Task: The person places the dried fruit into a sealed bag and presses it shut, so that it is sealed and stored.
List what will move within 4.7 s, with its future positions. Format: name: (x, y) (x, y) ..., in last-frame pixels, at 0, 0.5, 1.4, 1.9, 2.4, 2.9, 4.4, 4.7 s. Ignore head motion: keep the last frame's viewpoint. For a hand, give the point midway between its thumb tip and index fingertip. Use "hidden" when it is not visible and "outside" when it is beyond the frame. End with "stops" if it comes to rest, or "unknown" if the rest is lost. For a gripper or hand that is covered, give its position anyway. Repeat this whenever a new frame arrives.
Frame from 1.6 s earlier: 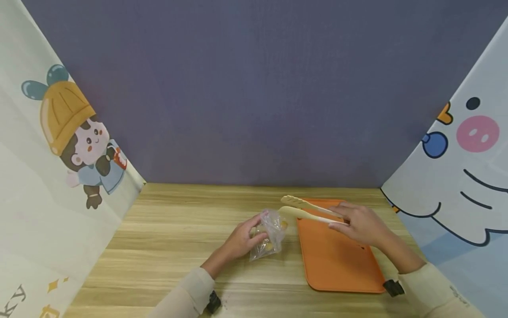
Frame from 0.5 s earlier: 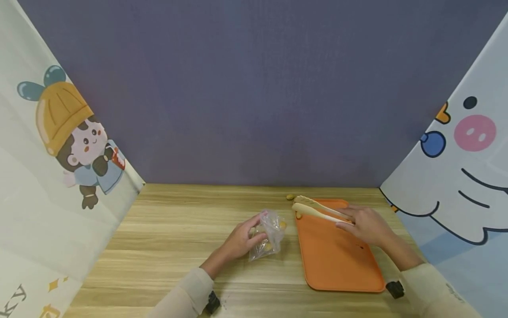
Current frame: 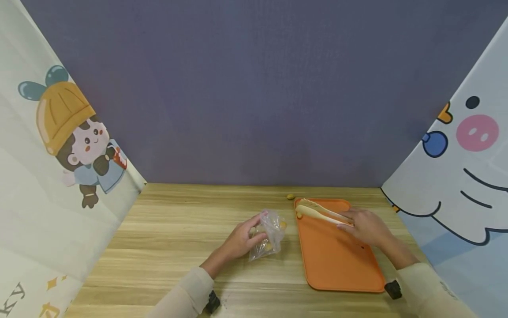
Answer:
cream plastic tongs: (329, 215) (330, 217) (329, 221) (329, 221) (329, 220) (329, 219) (317, 220) (315, 221)
right hand: (343, 222) (342, 226) (341, 228) (341, 227) (343, 226) (343, 225) (330, 227) (327, 227)

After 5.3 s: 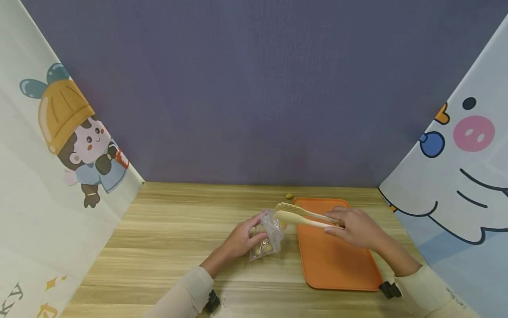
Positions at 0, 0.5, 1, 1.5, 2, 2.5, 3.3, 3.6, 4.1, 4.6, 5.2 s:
cream plastic tongs: (314, 218) (317, 216) (323, 212) (328, 210) (327, 210) (326, 210) (324, 210) (324, 211) (323, 212) stops
right hand: (326, 226) (329, 222) (336, 219) (340, 217) (341, 217) (338, 218) (337, 218) (336, 219) stops

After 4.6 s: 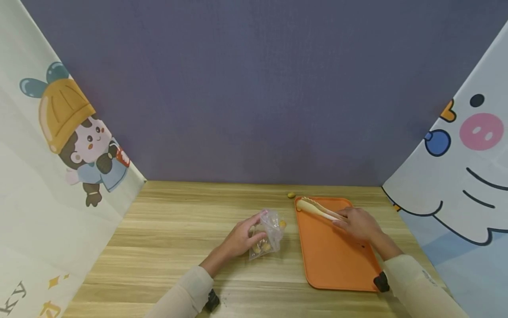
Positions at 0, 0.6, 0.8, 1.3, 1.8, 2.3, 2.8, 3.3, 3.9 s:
cream plastic tongs: (325, 213) (326, 215) (327, 215) (330, 213) (334, 214) (335, 215) (335, 222) stops
small yellow dried fruit: (299, 208) (300, 210) (300, 210) (301, 210) (304, 211) (304, 212) (304, 218) (303, 217) (301, 214)
right hand: (338, 221) (338, 223) (339, 222) (343, 221) (346, 223) (348, 222) (347, 228) stops

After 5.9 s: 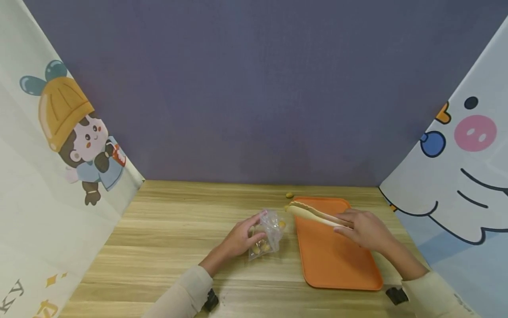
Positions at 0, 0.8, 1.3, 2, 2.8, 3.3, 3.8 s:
cream plastic tongs: (324, 218) (316, 221) (314, 220) (324, 212) (354, 225) (374, 231) (385, 240)
small yellow dried fruit: (287, 208) (274, 215) hidden hidden hidden hidden hidden
right hand: (338, 225) (328, 227) (325, 227) (337, 222) (368, 238) (386, 243) (396, 247)

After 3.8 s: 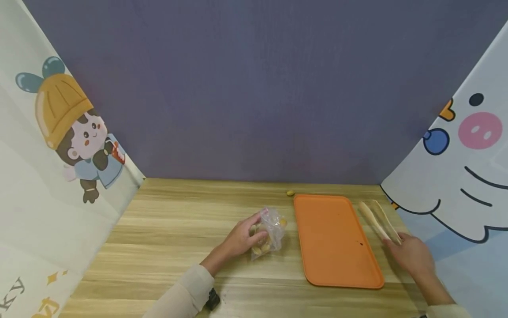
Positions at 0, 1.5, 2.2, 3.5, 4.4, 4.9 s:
cream plastic tongs: (386, 230) (394, 249) stops
clear zip bag of dried fruit: (268, 233) (268, 233) (268, 233) (271, 232) (275, 227) (280, 225)
right hand: (396, 237) (396, 230) (340, 215) (286, 226) (292, 217) (299, 211)

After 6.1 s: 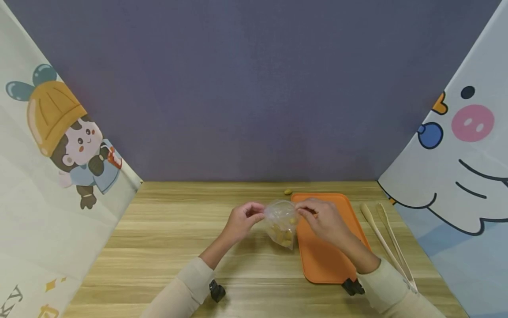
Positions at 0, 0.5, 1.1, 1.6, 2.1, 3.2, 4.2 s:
clear zip bag of dried fruit: (281, 223) (284, 223) (287, 224) (285, 223) (284, 221) (278, 212) (275, 220)
left hand: (268, 214) (271, 222) (273, 223) (272, 221) (271, 217) (263, 207) (252, 205)
right hand: (298, 212) (300, 211) (300, 209) (302, 209) (307, 204) (291, 237) (302, 243)

